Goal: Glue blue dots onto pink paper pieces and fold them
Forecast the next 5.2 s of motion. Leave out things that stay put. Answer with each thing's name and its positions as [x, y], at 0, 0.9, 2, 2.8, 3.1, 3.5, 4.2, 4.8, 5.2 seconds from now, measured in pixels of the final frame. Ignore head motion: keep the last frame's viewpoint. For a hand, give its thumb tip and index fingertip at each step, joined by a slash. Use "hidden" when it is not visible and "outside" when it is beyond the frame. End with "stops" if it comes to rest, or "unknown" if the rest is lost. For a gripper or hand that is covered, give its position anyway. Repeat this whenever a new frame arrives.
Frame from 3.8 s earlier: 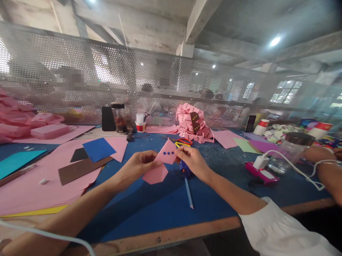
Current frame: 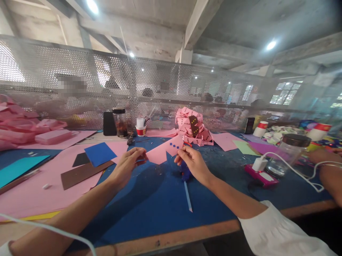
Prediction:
pink paper piece with blue dots: [165, 149] [164, 149] [144, 146] [142, 146] [144, 147] [150, 153] [157, 156] stops
blue hot glue gun: [185, 173] [185, 173] [185, 173] [189, 155] [177, 145] [171, 159] [164, 168] stops
left hand: [144, 149]/[147, 154] [149, 153]/[149, 153] [135, 149]/[136, 151] [132, 149]/[133, 153] [132, 149]/[134, 152] [137, 152]/[137, 156] [144, 159]/[146, 161] stops
right hand: [179, 151]/[179, 157] [180, 150]/[179, 157] [188, 159]/[189, 164] [195, 161]/[193, 151] [178, 155]/[177, 151] [170, 167]/[172, 166] [166, 175]/[169, 172] [168, 176]/[169, 173] [169, 176]/[169, 172]

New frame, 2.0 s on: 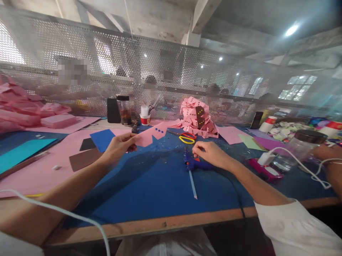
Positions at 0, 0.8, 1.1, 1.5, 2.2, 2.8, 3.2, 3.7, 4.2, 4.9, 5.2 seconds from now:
pink paper piece with blue dots: [150, 134] [148, 134] [149, 136] [155, 142] [163, 144] stops
blue hot glue gun: [191, 161] [196, 145] [186, 134] [179, 149] [171, 157] [172, 157] [172, 157] [172, 159] stops
left hand: [141, 137]/[142, 139] [138, 137]/[139, 141] [138, 136]/[139, 140] [143, 140]/[143, 144] [150, 147]/[151, 149] [151, 148]/[153, 147] stops
right hand: [194, 149]/[195, 154] [201, 152]/[199, 142] [185, 145]/[183, 141] [177, 156]/[178, 155] [172, 164]/[174, 161] [174, 165]/[175, 162] [175, 165]/[175, 162] [173, 167]/[174, 163] [173, 167]/[174, 164] [173, 168]/[175, 165] [173, 168]/[176, 165]

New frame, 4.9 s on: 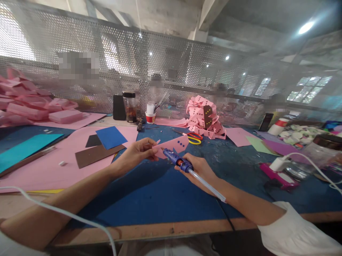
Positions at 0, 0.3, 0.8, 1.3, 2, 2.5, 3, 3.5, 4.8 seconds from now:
pink paper piece with blue dots: [170, 146] [170, 146] [170, 146] [168, 144] [155, 131] [150, 126] [151, 127] [151, 128] [167, 144]
blue hot glue gun: [180, 161] [180, 161] [180, 162] [184, 154] [188, 148] [189, 149] [187, 154] [187, 153] [187, 148]
left hand: [159, 149]/[159, 149] [159, 150]/[159, 149] [159, 149]/[159, 148] [156, 147]/[156, 147] [145, 136]/[145, 136] [141, 133]/[140, 133] [141, 133]/[141, 132] [142, 134]/[141, 134] [157, 147]/[158, 148]
right hand: [180, 169]/[183, 166] [180, 169]/[184, 167] [181, 168]/[184, 166] [180, 163]/[181, 162] [184, 156]/[186, 161] [185, 157]/[187, 159] [184, 162]/[186, 162] [184, 162]/[187, 164] [184, 157]/[186, 160]

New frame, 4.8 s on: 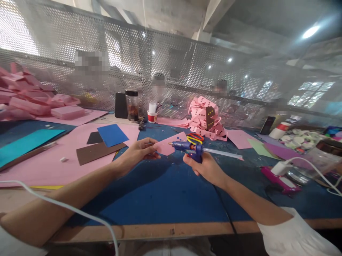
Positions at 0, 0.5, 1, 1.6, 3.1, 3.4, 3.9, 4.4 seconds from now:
pink paper piece with blue dots: [169, 144] [153, 129] [161, 133] [157, 137] stops
blue hot glue gun: [190, 149] [189, 150] [189, 151] [183, 153] [175, 152] [176, 151] [179, 149] [180, 146]
left hand: [159, 146]/[160, 147] [146, 133]/[147, 134] [152, 136]/[152, 136] [151, 139]/[150, 140] stops
right hand: [186, 158]/[187, 161] [185, 159]/[187, 161] [185, 159]/[186, 161] [180, 162]/[183, 164] [173, 160]/[178, 164] [173, 159]/[178, 163] [175, 157]/[179, 161] [177, 154]/[180, 159]

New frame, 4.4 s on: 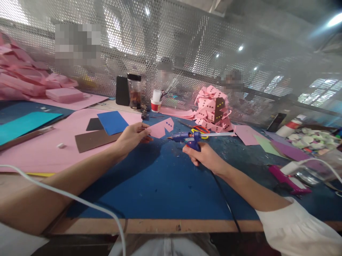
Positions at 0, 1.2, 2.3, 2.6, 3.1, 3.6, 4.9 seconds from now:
pink paper piece with blue dots: [161, 128] [179, 136] [173, 133] [171, 131] [167, 130] [167, 130] [174, 135]
blue hot glue gun: [188, 139] [193, 147] [196, 144] [198, 144] [200, 144] [196, 144] [199, 142]
left hand: [155, 129]/[153, 131] [167, 138]/[168, 140] [162, 135]/[162, 136] [160, 133]/[160, 135] [158, 132]/[157, 134] [158, 132]/[157, 134] [164, 138]/[164, 138]
right hand: [185, 148]/[187, 152] [191, 155]/[195, 158] [192, 153]/[193, 155] [195, 153]/[195, 156] [197, 153]/[198, 156] stops

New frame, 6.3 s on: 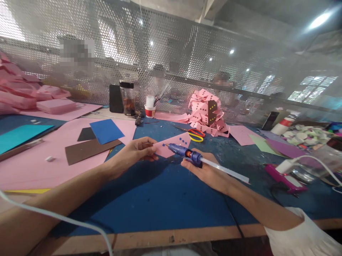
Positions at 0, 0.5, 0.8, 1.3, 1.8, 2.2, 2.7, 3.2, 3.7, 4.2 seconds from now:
right hand: [185, 163]/[187, 162] [184, 164]/[186, 163] [185, 164]/[188, 163] [185, 164]/[192, 166] [184, 164]/[192, 166] [184, 166]/[194, 167] [184, 166]/[195, 167] [185, 165]/[195, 167] [185, 165]/[193, 167] [186, 162]/[187, 163]

